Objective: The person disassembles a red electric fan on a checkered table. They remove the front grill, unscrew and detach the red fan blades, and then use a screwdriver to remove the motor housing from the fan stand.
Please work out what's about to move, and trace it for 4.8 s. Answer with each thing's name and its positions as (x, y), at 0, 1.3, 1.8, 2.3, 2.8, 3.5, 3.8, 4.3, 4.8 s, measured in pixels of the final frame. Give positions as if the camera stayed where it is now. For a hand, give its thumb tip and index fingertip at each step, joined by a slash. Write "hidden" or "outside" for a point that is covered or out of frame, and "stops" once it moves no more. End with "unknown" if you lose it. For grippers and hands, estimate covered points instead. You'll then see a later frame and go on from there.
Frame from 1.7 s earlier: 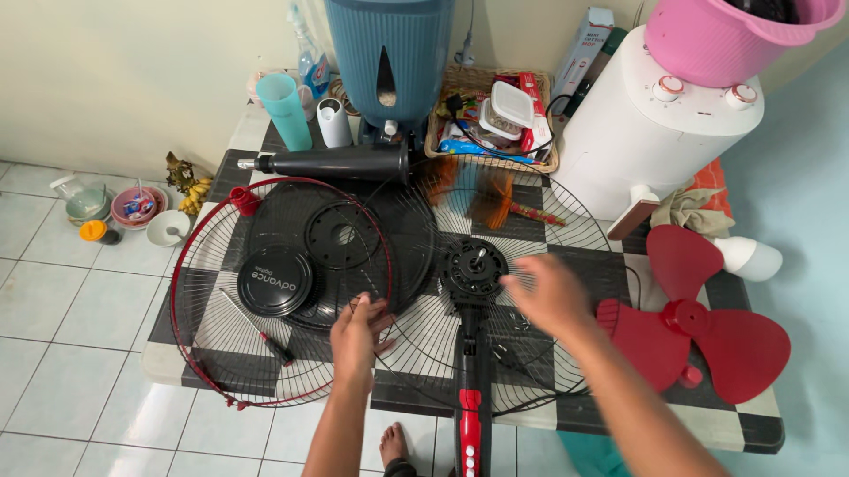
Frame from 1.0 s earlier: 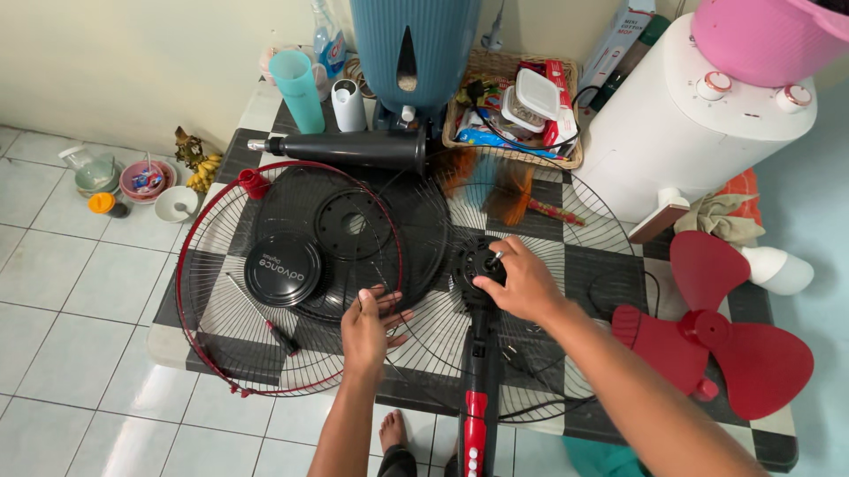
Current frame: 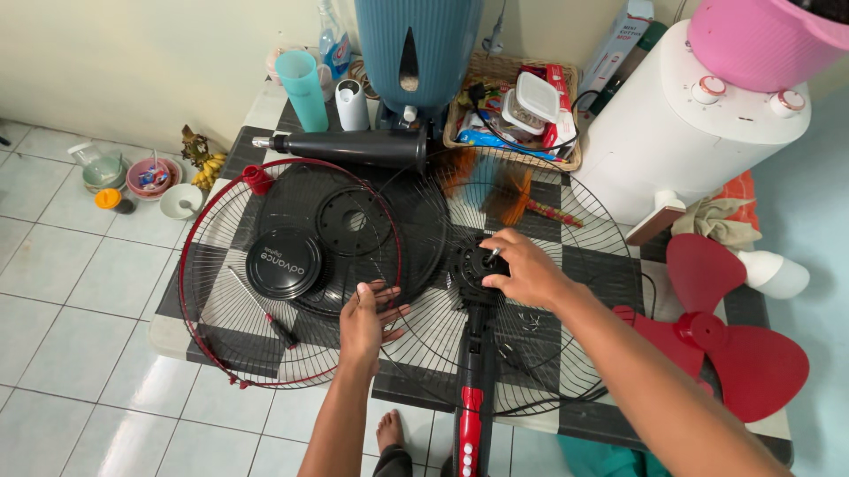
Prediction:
right hand: (485, 285)/(482, 247) (477, 281)/(503, 259) (490, 285)/(484, 242) (493, 282)/(487, 244) (481, 283)/(507, 258) (476, 281)/(494, 246) (476, 280)/(507, 252) (475, 280)/(504, 246) (497, 280)/(477, 243)

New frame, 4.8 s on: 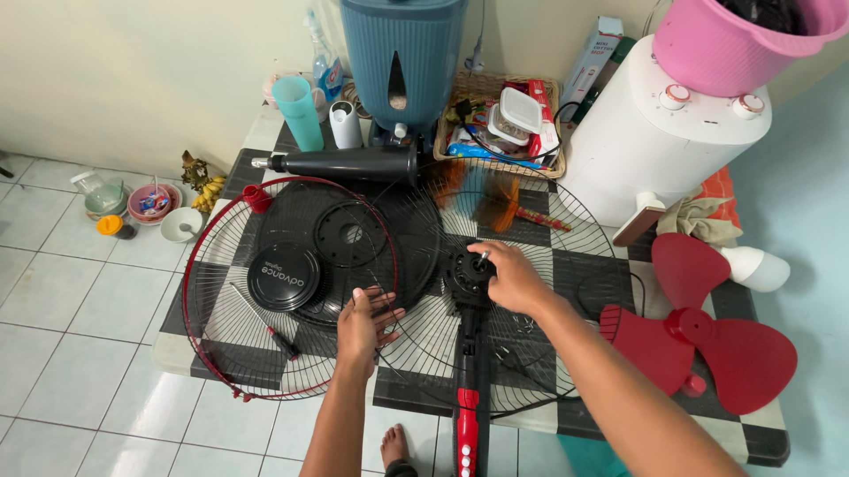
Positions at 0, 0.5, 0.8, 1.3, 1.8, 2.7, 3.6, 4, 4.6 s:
right hand: (487, 282)/(467, 247) (480, 284)/(479, 240) (464, 284)/(488, 258) (477, 281)/(485, 239) (473, 281)/(480, 235) (471, 282)/(483, 242) (464, 281)/(488, 236) (462, 287)/(491, 240) (461, 279)/(492, 240)

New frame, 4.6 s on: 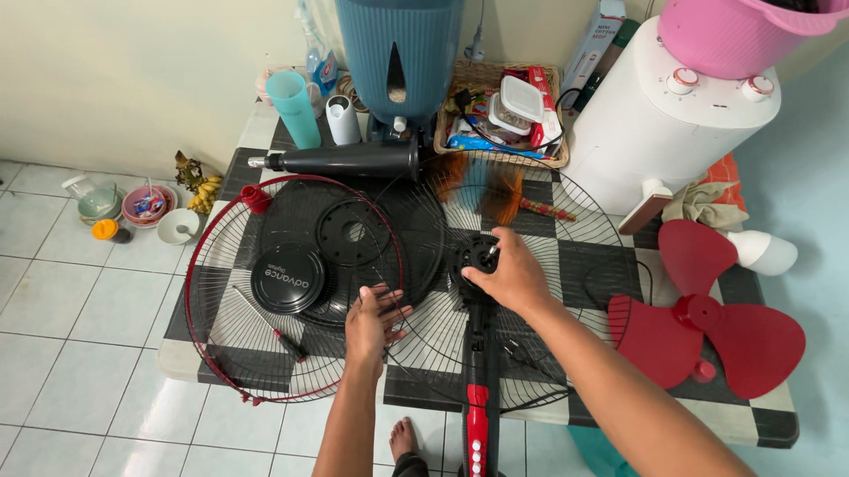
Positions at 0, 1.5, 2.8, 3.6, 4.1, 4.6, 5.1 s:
black plastic lock nut ring: (486, 258) (487, 257) (485, 252) (618, 215) (684, 321) (652, 334) (648, 334)
left hand: (362, 286)/(385, 287) (364, 286)/(387, 288) (365, 286)/(388, 287) (366, 291)/(365, 288) (506, 303)/(485, 274) (508, 321)/(483, 290) (350, 288)/(316, 275)
right hand: (470, 273)/(499, 233) (471, 276)/(503, 232) (479, 276)/(488, 228) (581, 230)/(623, 191) (648, 328)/(690, 309) (626, 346)/(662, 324) (613, 277)/(610, 272)

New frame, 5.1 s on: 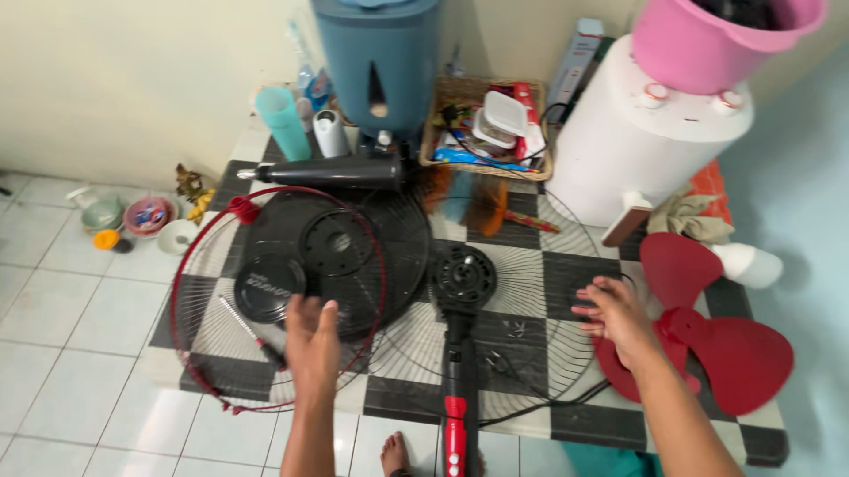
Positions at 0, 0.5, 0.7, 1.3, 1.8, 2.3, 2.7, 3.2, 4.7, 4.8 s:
black wire rear fan grill: (467, 288) (466, 259) (462, 246) (254, 269) (290, 270) (296, 271) (287, 274) stops
black and red fan motor with stand: (458, 335) (458, 335) (458, 335) (458, 335) (458, 335) (458, 335) (458, 335) (458, 335) (478, 318) (475, 317)
left hand: (328, 300)/(298, 288) (326, 292)/(346, 280) (308, 286)/(330, 271) (83, 359)/(115, 337) (163, 343)/(187, 328) (165, 331)/(193, 322) (156, 338)/(159, 335) (332, 319)/(335, 306) (500, 344)/(484, 334) (498, 342)/(481, 334)
right hand: (595, 288)/(593, 283) (601, 277)/(603, 260) (608, 265)/(607, 246) (402, 263)/(399, 236) (407, 266)/(406, 243) (406, 268)/(415, 250) (403, 276)/(422, 247) (479, 338)/(475, 331) (563, 381)/(568, 373) (564, 379)/(568, 372)

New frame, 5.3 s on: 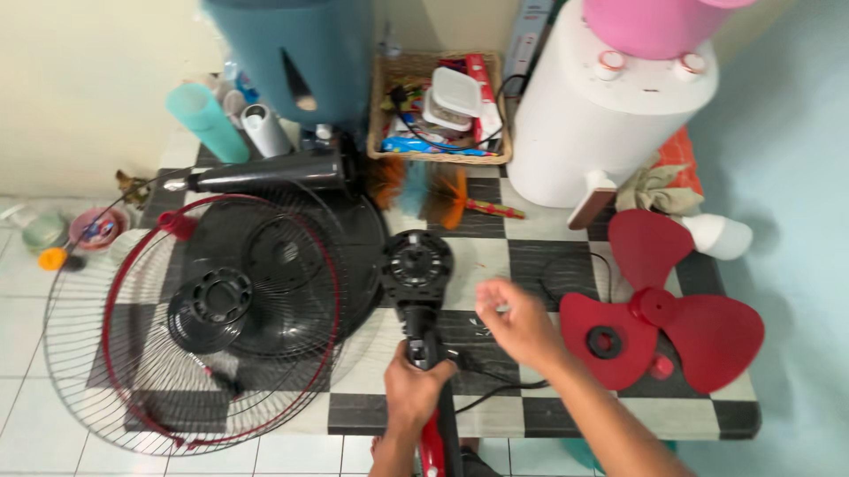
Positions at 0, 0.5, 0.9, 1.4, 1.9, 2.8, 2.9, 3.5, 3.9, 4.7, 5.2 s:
black wire rear fan grill: (212, 305) (212, 305) (212, 305) (212, 305) (212, 305) (212, 305) (212, 305) (212, 305) (212, 305) (226, 275) (216, 277)
black and red fan motor with stand: (421, 331) (454, 331) (454, 329) (434, 331) (418, 341) (412, 335) (410, 334) (403, 330) stops
left hand: (451, 363)/(433, 347) (462, 374)/(428, 341) (463, 375)/(429, 349) (452, 369)/(422, 352) (439, 367)/(414, 355) (431, 352)/(406, 334) (427, 349)/(404, 336) (273, 444)/(279, 436) (223, 432)/(235, 419) (251, 407)/(233, 382) (222, 384)/(203, 376)
right hand: (478, 309)/(480, 289) (435, 269)/(467, 220) (449, 252)/(472, 228) (413, 261)/(442, 228) (391, 281)/(421, 243) (413, 296)/(419, 238) (421, 301)/(424, 243) (358, 382)/(352, 378) (311, 403)/(304, 405) (316, 393)/(301, 405) (308, 400)/(290, 406)

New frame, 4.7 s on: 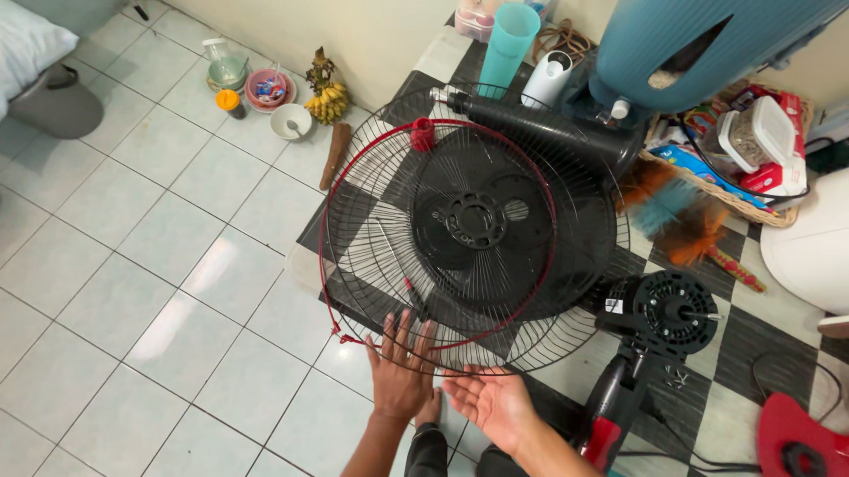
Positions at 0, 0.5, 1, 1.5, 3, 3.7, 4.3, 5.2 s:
black wire rear fan grill: (476, 220) (474, 220) (484, 214) (484, 223) (494, 234) stops
black and red fan motor with stand: (637, 358) (637, 358) (637, 358) (637, 358) (635, 369) (611, 370) (628, 366) (628, 365)
screwdriver with red and black handle: (407, 282) (399, 281) (358, 318) (279, 454) outside (832, 353) stops
left hand: (431, 354)/(426, 322) (411, 319)/(398, 303) (351, 354)/(342, 333) (326, 448)/(312, 434) (662, 389)/(638, 338) (654, 402)/(608, 353) (687, 372)/(613, 308) (692, 371)/(608, 306)
right hand: (487, 368)/(469, 371) (486, 373)/(467, 370) (506, 369)/(479, 366) (506, 369)/(486, 366) outside (836, 364)/outside stops

